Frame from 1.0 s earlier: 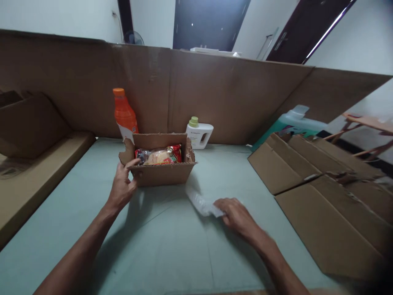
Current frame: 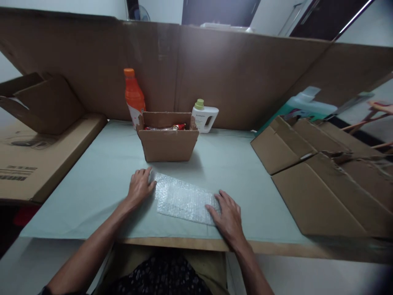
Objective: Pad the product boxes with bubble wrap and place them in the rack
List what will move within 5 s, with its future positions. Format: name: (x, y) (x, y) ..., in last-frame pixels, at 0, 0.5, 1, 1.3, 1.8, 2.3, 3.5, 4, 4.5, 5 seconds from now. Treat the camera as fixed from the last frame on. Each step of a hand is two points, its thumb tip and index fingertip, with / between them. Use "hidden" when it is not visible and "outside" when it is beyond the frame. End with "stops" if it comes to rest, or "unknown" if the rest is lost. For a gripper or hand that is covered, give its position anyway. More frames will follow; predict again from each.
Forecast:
long bubble wrap strip: (184, 200) (174, 202) (176, 203) (176, 201) (180, 200) (177, 199) (171, 199) (166, 196) (163, 197) (160, 185)
left hand: (151, 182)/(152, 170) (140, 213)/(138, 198) (151, 238)/(154, 224) (160, 225)/(166, 215) (172, 212)/(178, 198) (168, 208)/(168, 209) (159, 213)/(159, 196) (159, 216)/(163, 205) (157, 217)/(161, 204) (150, 198)/(149, 188)
right hand: (211, 203)/(214, 197) (207, 181)/(205, 176) (188, 199)/(183, 192) (191, 193)/(186, 184) (187, 227)/(183, 209) (169, 238)/(161, 237) (179, 231)/(177, 218) (180, 218)/(176, 209) (171, 213)/(166, 204) (168, 198)/(164, 189)

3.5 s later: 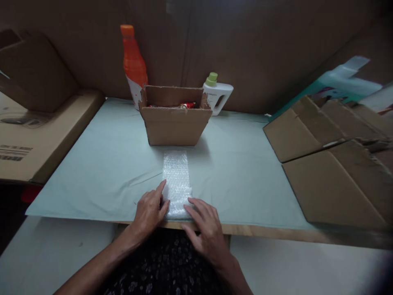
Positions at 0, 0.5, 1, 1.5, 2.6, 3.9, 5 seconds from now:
long bubble wrap strip: (177, 185) (172, 182) (169, 183) (165, 171) (186, 198) (186, 122) (198, 125)
left hand: (164, 199)/(165, 182) (165, 202)/(169, 191) (163, 203)/(167, 190) (155, 184)/(154, 174) (158, 127)/(158, 111) (152, 133)/(159, 129) (154, 141)/(144, 133)
right hand: (186, 217)/(184, 204) (187, 204)/(182, 195) (178, 199)/(172, 190) (174, 183)/(170, 175) (190, 195)/(191, 191) (196, 118)/(188, 124) (206, 139)/(211, 120)

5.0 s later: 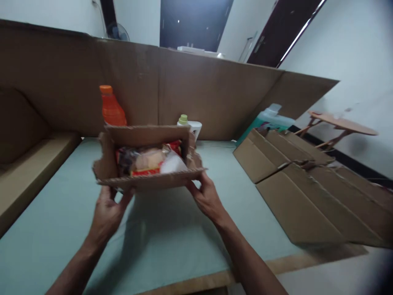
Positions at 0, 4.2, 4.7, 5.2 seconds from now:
cardboard box with red snack bag: (150, 161) (247, 155) stops
cardboard box with white and red bag: (17, 125) (147, 196) (146, 204) hidden
rectangular bubble wrap sheet: hidden (165, 135) (166, 137) (211, 189)
right hand: (182, 178)/(185, 158) (188, 183)/(182, 179) (173, 147)/(171, 147) (225, 178)/(226, 180)

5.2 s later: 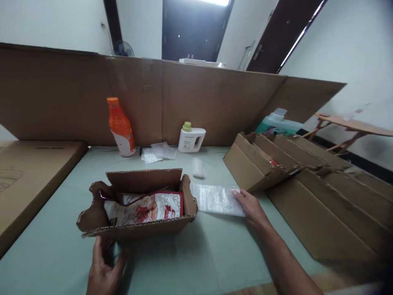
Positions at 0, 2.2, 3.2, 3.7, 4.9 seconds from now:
cardboard box with white and red bag: hidden (160, 191) (157, 180) stops
rectangular bubble wrap sheet: (218, 200) (194, 232) (187, 242) (170, 249) (171, 253)
right hand: (232, 188)/(233, 189) (184, 207)/(188, 193) (206, 228)/(204, 220) (171, 263)/(161, 247) (180, 256)/(171, 240)

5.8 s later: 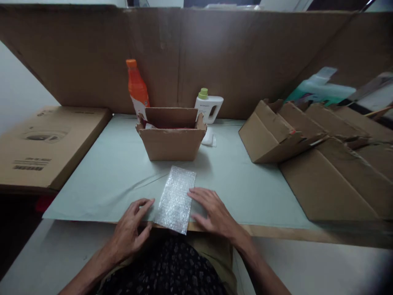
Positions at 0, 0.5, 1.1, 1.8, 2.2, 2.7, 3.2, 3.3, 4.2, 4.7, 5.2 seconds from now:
rectangular bubble wrap sheet: (176, 199) (177, 197) (175, 195) (178, 188) (178, 189) (174, 190) (171, 198) (173, 198) (184, 116) (167, 135) (173, 131)
left hand: (151, 221)/(156, 200) (159, 212)/(164, 213) (155, 223)/(170, 210) (166, 198)/(167, 185) (167, 209)/(171, 193) (166, 189)/(166, 180) (169, 199)/(163, 181) (168, 201)/(166, 182) (155, 147)/(161, 144) (159, 144)/(161, 142) (145, 147)/(131, 129)
right hand: (191, 210)/(184, 192) (181, 235)/(174, 208) (180, 223)/(172, 216) (187, 203)/(185, 191) (181, 203)/(175, 197) (178, 202)/(175, 191) (174, 211)/(171, 198) (177, 215)/(178, 188) (193, 120)/(187, 117) (176, 135)/(174, 138) (218, 119)/(215, 119)

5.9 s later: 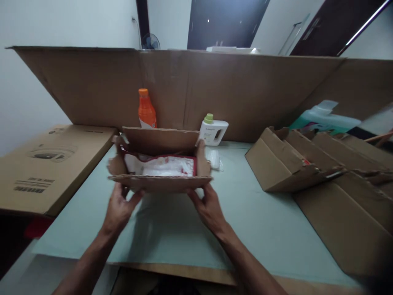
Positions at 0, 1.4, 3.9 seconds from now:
cardboard box with white and red bag: (161, 163) (344, 237) (274, 173)
curled bubble wrap piece: (214, 160) (214, 160) (170, 139)
left hand: (142, 192)/(131, 178) (293, 265)/(291, 228) unknown
right hand: (189, 189)/(190, 178) (318, 293)/(352, 288) (176, 133)/(180, 134)

